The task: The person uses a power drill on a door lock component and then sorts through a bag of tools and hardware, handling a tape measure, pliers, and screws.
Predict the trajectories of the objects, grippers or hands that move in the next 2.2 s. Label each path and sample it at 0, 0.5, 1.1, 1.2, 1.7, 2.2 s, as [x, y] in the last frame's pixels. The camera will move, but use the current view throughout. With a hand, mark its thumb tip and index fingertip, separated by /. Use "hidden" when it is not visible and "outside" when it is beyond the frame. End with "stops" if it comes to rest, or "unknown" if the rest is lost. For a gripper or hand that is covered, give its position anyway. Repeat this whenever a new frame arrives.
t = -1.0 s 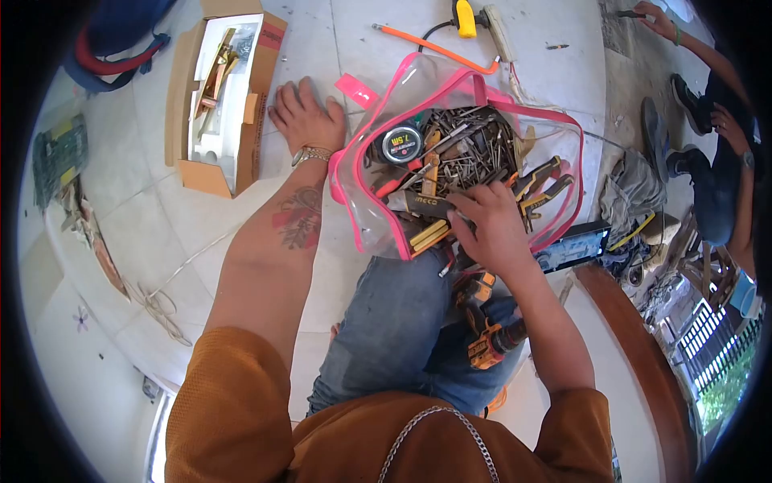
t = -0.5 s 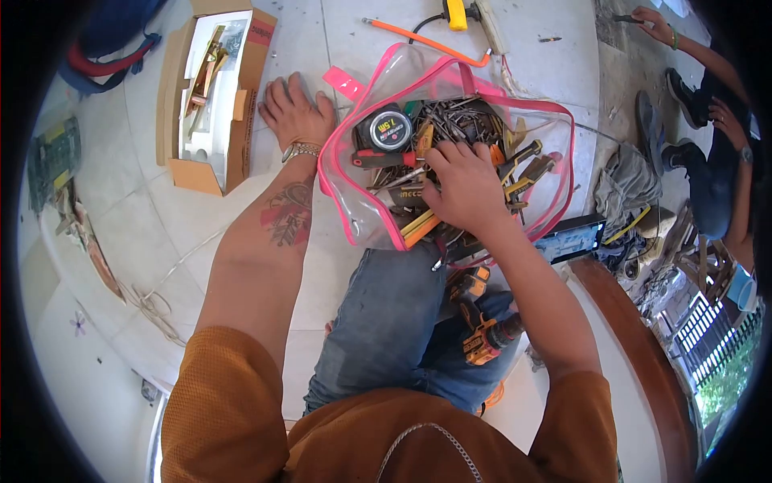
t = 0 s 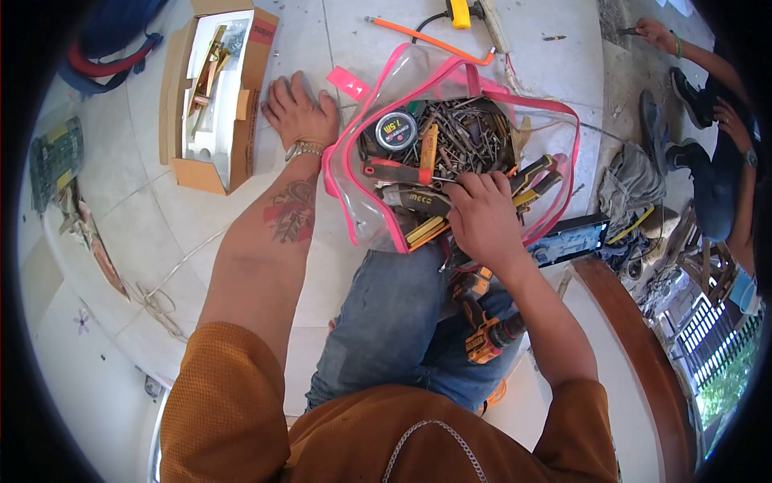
round black and silver tape measure: [394, 130] [394, 130] [385, 165] [386, 204] [398, 203] [398, 203]
red and black handled screwdriver: [404, 174] [404, 174] [372, 183] [382, 171] [387, 169] hidden
right hand: [456, 209]/[452, 191] [450, 201]/[444, 178] [387, 184]/[392, 151] [385, 212]/[390, 182] [413, 161]/[428, 139] [416, 163]/[414, 155]

